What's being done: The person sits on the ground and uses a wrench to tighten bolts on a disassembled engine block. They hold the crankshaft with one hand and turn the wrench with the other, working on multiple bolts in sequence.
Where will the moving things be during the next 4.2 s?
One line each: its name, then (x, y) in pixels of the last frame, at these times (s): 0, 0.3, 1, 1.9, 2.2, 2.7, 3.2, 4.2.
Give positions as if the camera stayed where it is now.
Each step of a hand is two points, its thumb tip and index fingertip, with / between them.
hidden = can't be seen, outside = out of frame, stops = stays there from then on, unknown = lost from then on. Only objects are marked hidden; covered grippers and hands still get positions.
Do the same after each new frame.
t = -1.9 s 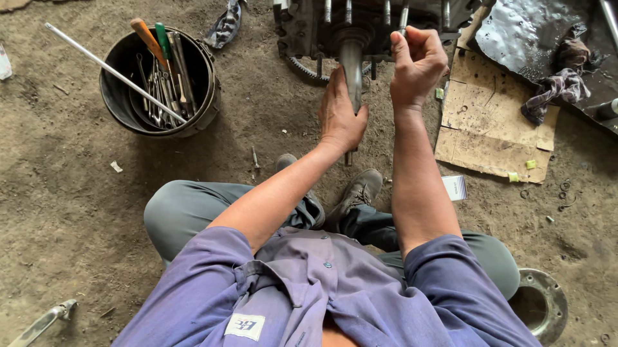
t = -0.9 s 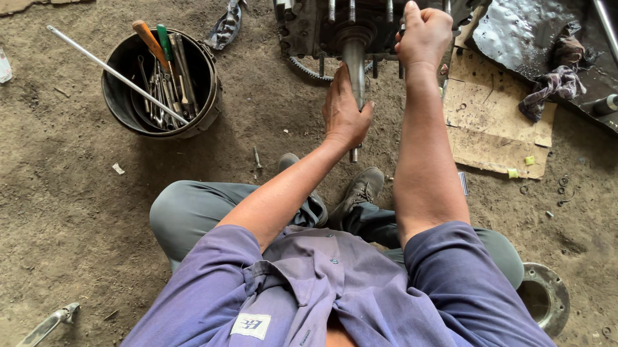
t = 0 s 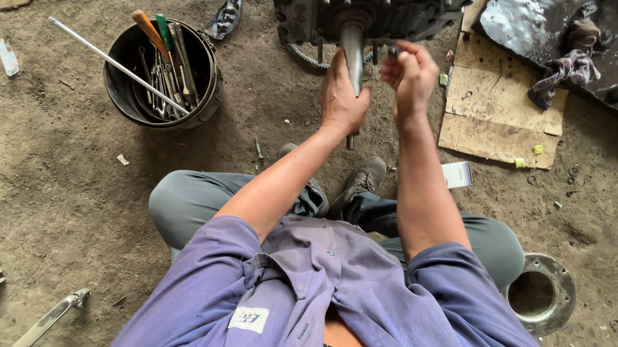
threaded metal stud with nuts: (394, 52) (396, 75) outside (406, 3) (410, 2) outside outside outside
left hand: (369, 90)/(336, 49) (377, 63)/(372, 45) outside/(415, 3) (394, 1)/(423, 5) outside/(421, 9) (403, 4)/(428, 13) (406, 4)/(422, 18) outside/(419, 5)
right hand: (402, 54)/(395, 45) (394, 88)/(393, 84) (408, 17)/(412, 1) (404, 22)/(404, 17) (411, 19)/(405, 20) (416, 20)/(394, 33) (452, 112)/(430, 120) (400, 154)/(400, 153)

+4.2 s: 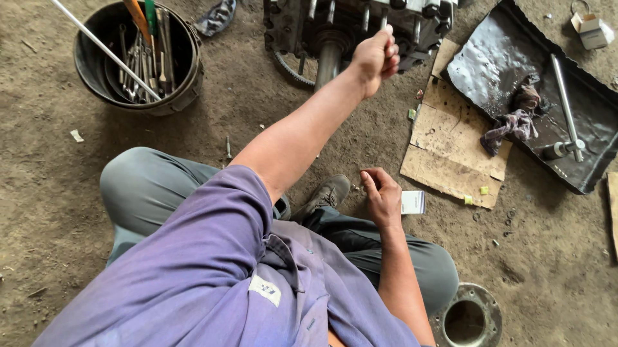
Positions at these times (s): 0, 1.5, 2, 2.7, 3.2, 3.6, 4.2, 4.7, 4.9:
threaded metal stud with nuts: (383, 23) hidden hidden hidden hidden (406, 34) (412, 31) (405, 34) (396, 43)
left hand: (395, 17)/(394, 42) (386, 24)/(380, 40) (382, 21)/(383, 42) (355, 120)/(346, 96) (326, 165)/(331, 141) (341, 144)/(342, 140) (348, 163)/(357, 146) (337, 152)/(344, 126) (330, 141)/(339, 113)
right hand: (362, 173)/(363, 173) (345, 180)/(349, 178) (345, 182)/(348, 178) (383, 129)/(378, 135) (407, 5)/(389, 18) (405, 43)/(399, 62) (413, 42)/(417, 55) (417, 31)/(400, 58) (408, 44)/(387, 66)

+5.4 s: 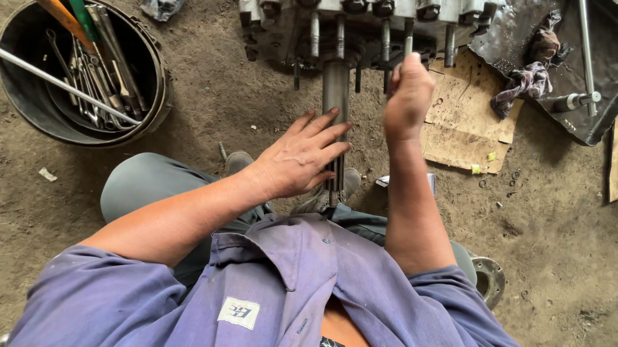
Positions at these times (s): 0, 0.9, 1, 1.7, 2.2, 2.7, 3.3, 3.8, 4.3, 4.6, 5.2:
left hand: (329, 179)/(346, 145) (321, 185)/(339, 149) (320, 186)/(335, 151) (313, 190)/(331, 146) (316, 190)/(339, 150) (317, 188)/(335, 148) (317, 185)/(332, 147) (314, 185)/(330, 148) stops
right hand: (422, 54)/(399, 84) (388, 66)/(386, 72) (384, 87)/(379, 98) (356, 95)/(348, 82) (397, 46)/(401, 57) (420, 45)/(397, 74) (422, 47)/(395, 65) (415, 46)/(391, 74) (398, 44)/(397, 72) (419, 45)/(395, 70) (412, 46)/(392, 69)

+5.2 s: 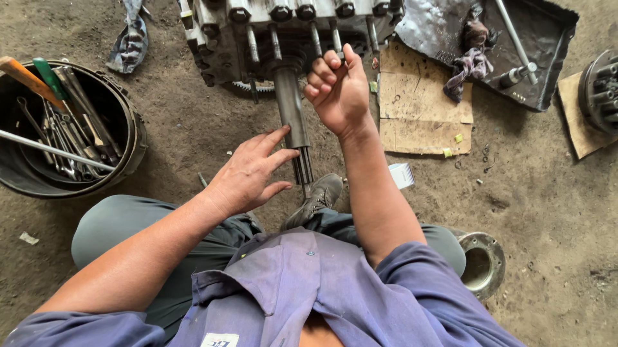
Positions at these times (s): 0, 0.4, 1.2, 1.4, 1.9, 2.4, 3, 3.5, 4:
threaded metal stud with nuts: (337, 40) (336, 37) (337, 38) (338, 37) (337, 41) (346, 36) (352, 28) (367, 24) hidden
left hand: (287, 188)/(295, 152) (287, 188)/(295, 152) (287, 188)/(296, 152) (287, 187)/(295, 151) (286, 185)/(295, 152) (288, 188)/(298, 151) (294, 187)/(303, 148) (300, 182)/(309, 138) (133, 182)/(91, 172)
right hand: (350, 47)/(337, 69) (343, 46)/(343, 67) (337, 49)/(340, 70) (339, 47)/(339, 72) (353, 47)/(334, 73) (343, 42)/(345, 70) (354, 37)/(355, 48) (385, 30)/(369, 60) (356, 111)/(340, 119)

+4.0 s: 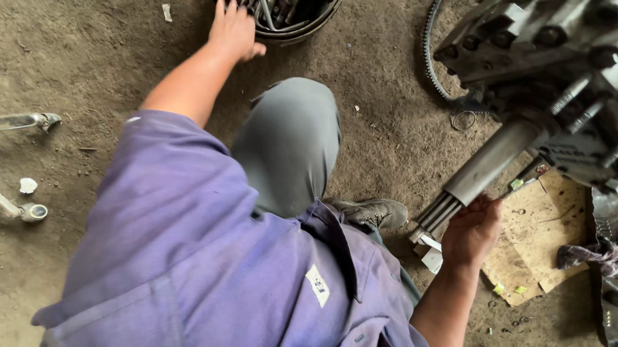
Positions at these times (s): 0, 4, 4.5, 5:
right hand: (504, 203)/(480, 192) (449, 223)/(449, 218) (455, 226)/(453, 219) (463, 223)/(460, 217)

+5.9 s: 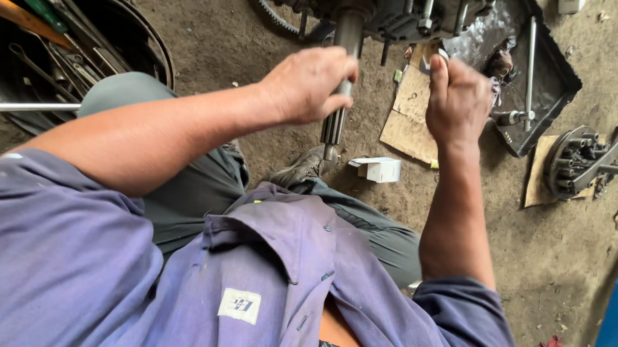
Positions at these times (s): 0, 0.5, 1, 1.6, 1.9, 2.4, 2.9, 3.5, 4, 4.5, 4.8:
steel open-end wrench: (464, 77) (478, 54) (407, 65) (481, 61) (465, 52) (395, 64) (477, 54) (388, 54) (468, 58) (437, 63) (382, 57)
left hand: (351, 106)/(345, 82) (329, 121)/(332, 91) (328, 120)/(337, 87) (327, 122)/(337, 86) (326, 122)/(337, 85) (329, 121)/(337, 83) (326, 121)/(335, 84) (322, 119)/(333, 83) stops
right hand: (438, 58)/(433, 83) (435, 30)/(449, 50) (430, 39)/(407, 50) (452, 37)/(454, 54) (442, 32)/(443, 49) (419, 51)/(400, 56) (442, 30)/(443, 49) (415, 41)/(395, 41) (431, 29)/(438, 44) (428, 26)/(415, 48) (418, 41)/(394, 41)

